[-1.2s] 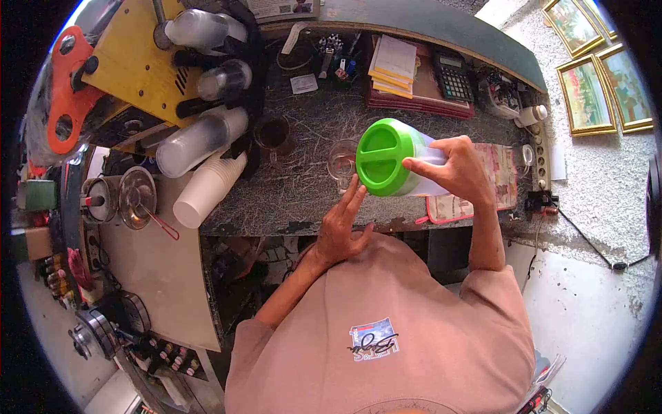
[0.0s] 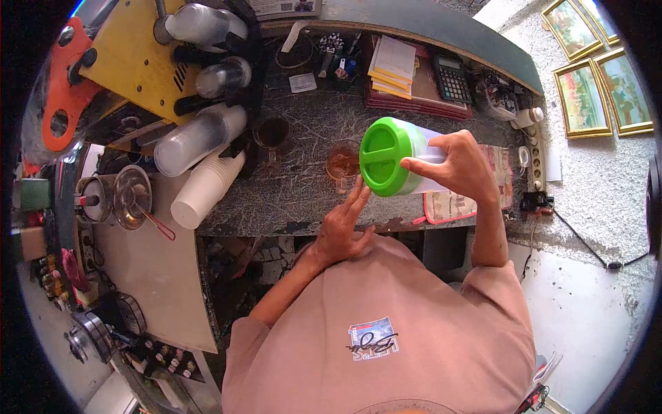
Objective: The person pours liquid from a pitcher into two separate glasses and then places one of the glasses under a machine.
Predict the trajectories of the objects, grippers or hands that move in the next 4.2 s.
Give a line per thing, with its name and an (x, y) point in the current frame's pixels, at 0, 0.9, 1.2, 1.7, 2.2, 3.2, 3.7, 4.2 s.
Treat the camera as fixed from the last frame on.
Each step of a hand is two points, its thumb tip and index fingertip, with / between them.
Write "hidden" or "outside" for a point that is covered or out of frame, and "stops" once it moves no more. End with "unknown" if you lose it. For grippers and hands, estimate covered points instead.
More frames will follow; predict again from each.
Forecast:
plastic pitcher with green lid: (408, 158) (405, 156) (405, 156) (404, 156) (404, 157) (468, 151) (480, 151) (478, 153)
left hand: (370, 225)/(367, 185) (369, 226)/(364, 185) (370, 225)/(365, 183) (369, 225)/(364, 183) (369, 227)/(365, 185) (343, 193)/(329, 173) (347, 194)/(331, 174) (365, 172)/(333, 135)
right hand: (404, 164)/(420, 158) (400, 162)/(422, 157) (400, 162)/(424, 156) (399, 163)/(427, 159) (401, 163)/(424, 157) (513, 172)/(499, 181) (507, 178)/(493, 178) (375, 175)/(388, 146)

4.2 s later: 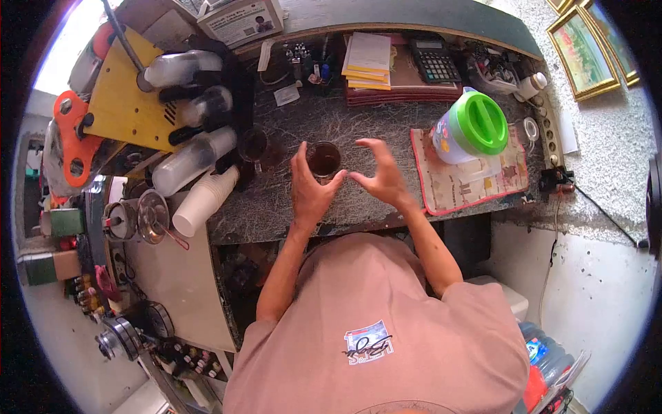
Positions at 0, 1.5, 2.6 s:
clear glass mug: (324, 161) (205, 317) (175, 332)
left hand: (341, 170)/(303, 140) (208, 325)/(178, 320) (176, 333)/(159, 332)
right hand: (353, 172)/(360, 141) (216, 321)/(195, 304) (183, 332)/(169, 324)

